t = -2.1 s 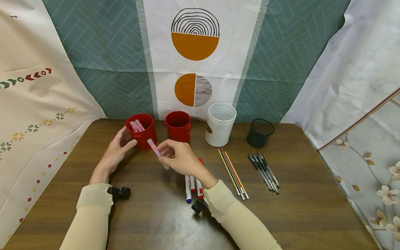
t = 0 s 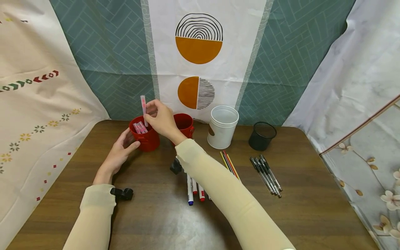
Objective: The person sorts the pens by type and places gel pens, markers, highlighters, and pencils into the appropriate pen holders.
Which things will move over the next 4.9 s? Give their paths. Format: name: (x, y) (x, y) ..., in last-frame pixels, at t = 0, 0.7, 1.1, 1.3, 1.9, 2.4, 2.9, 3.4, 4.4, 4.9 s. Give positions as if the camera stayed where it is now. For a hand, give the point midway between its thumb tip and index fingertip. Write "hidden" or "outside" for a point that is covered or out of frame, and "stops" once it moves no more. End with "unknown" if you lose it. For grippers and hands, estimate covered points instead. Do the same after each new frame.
pink highlighter: (144, 111) (146, 116) (146, 117) (145, 117) (144, 127) hidden hidden hidden hidden hidden
right hand: (143, 111) (144, 116) (144, 117) (144, 117) (145, 118) (162, 116) (186, 121) (206, 128) (217, 141) (218, 142)

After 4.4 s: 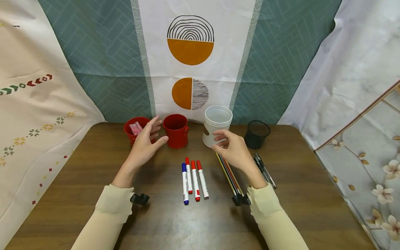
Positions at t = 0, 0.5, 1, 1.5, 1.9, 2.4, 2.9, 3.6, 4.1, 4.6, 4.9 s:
left hand: (160, 127) (167, 127) (166, 124) (167, 125) (166, 127) stops
right hand: (211, 141) (212, 142) (210, 143) (210, 143) (209, 144) (208, 146) (197, 158) (182, 175) (182, 180) stops

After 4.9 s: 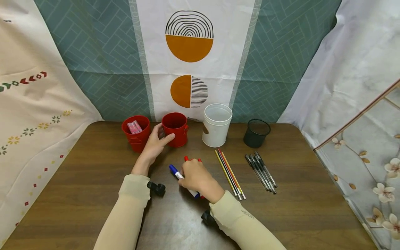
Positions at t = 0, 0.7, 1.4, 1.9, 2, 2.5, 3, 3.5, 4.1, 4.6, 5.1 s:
blue-capped white marker: (184, 181) (188, 163) (191, 144) (193, 136) (194, 136) (191, 117) (185, 105) (178, 107) (178, 112) (178, 114) (173, 122)
right hand: (180, 180) (185, 161) (189, 145) (193, 137) (192, 136) (190, 117) (184, 105) (177, 106) (175, 112) (176, 113) (178, 113)

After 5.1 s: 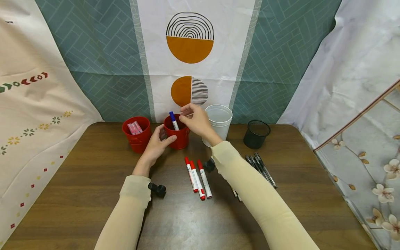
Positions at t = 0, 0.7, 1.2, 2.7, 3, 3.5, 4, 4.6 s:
red-capped white marker: (191, 174) (191, 174) (191, 174) (184, 176) (183, 175) (183, 169) (183, 156) (186, 133)
right hand: (179, 114) (185, 134) (186, 156) (182, 176) (181, 174) (179, 167) (180, 155) (184, 133)

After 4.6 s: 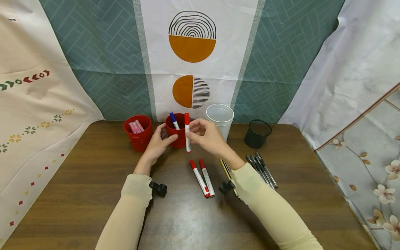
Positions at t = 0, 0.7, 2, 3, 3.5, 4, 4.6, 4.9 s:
red-capped white marker: (188, 132) (189, 113) (181, 108) (182, 113) (182, 114) (178, 122) stops
right hand: (185, 132) (187, 112) (179, 107) (180, 112) (181, 113) (181, 113) (185, 122) (189, 134)

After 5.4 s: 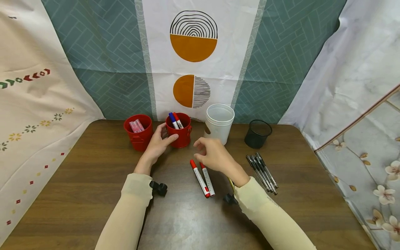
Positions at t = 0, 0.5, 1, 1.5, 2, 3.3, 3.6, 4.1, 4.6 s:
red-capped white marker: (199, 178) (199, 178) (199, 178) (200, 178) (196, 178) (190, 162) (191, 155) (196, 140) (198, 119)
right hand: (192, 152) (194, 161) (196, 166) (197, 171) (193, 178) (187, 161) (189, 154) (194, 140) (197, 119)

